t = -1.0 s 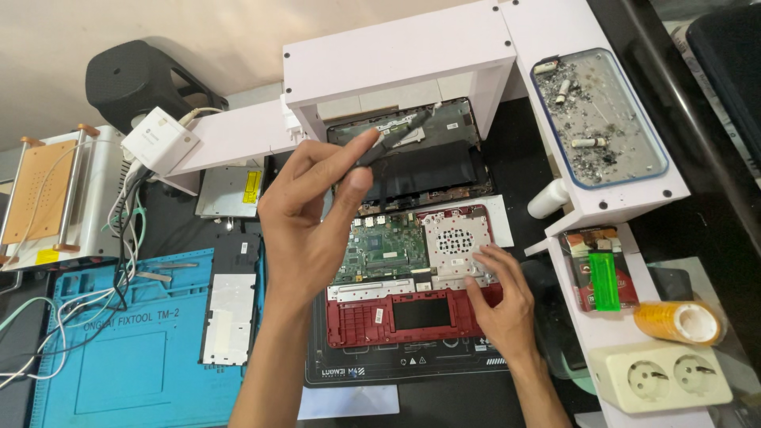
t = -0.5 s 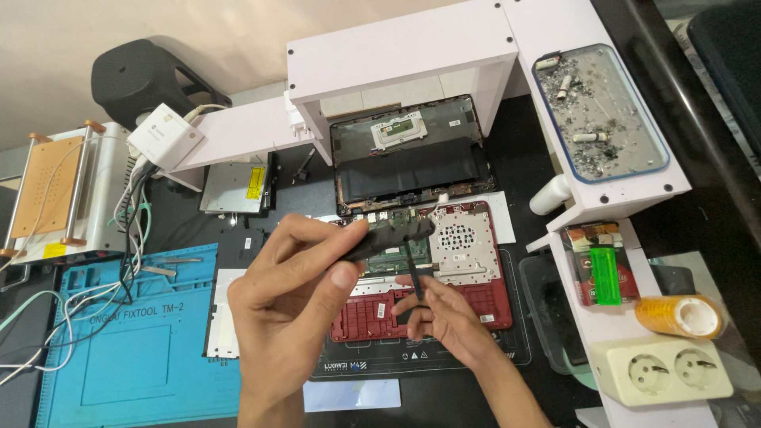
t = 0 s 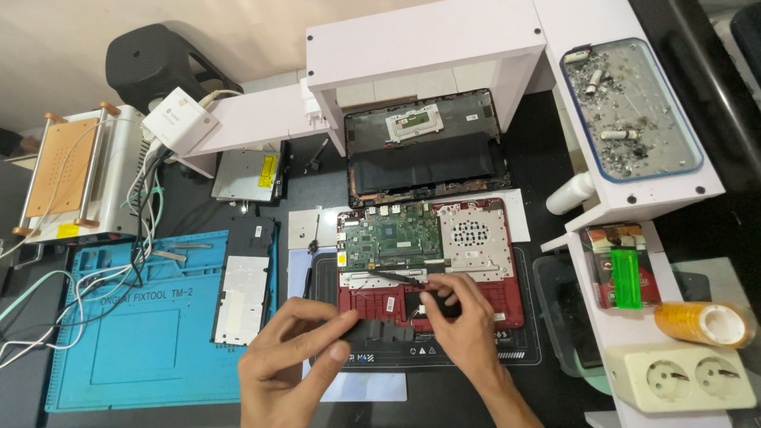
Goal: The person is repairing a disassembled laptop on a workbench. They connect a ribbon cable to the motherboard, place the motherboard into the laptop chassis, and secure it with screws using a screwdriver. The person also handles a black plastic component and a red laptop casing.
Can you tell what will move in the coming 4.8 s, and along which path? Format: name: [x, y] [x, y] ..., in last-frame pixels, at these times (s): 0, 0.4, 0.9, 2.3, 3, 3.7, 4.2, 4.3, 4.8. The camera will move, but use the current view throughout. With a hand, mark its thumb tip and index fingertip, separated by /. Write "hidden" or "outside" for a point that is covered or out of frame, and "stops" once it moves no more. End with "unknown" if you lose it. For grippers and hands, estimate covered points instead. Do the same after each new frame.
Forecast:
black plastic laptop speaker module: [376, 329] [354, 316] [346, 302] [334, 299] [331, 310] [337, 313] [338, 311] [338, 311] [335, 289]
black plastic laptop speaker module: [419, 287] [389, 283] [443, 280] [475, 314] [488, 304] [500, 301] stops
left hand: [345, 345]/[349, 312] [330, 336]/[330, 309] [338, 318]/[330, 305] [331, 311]/[327, 303] [335, 310]/[323, 293] [346, 309]/[333, 298] [344, 307]/[336, 298] [344, 305]/[337, 298] [346, 273]/[343, 264]
right hand: [422, 299]/[428, 279] [396, 290]/[396, 277] [450, 295]/[451, 282] [480, 320]/[469, 317] [494, 312]/[482, 309] [507, 307]/[495, 300] [500, 300]/[503, 288] stops

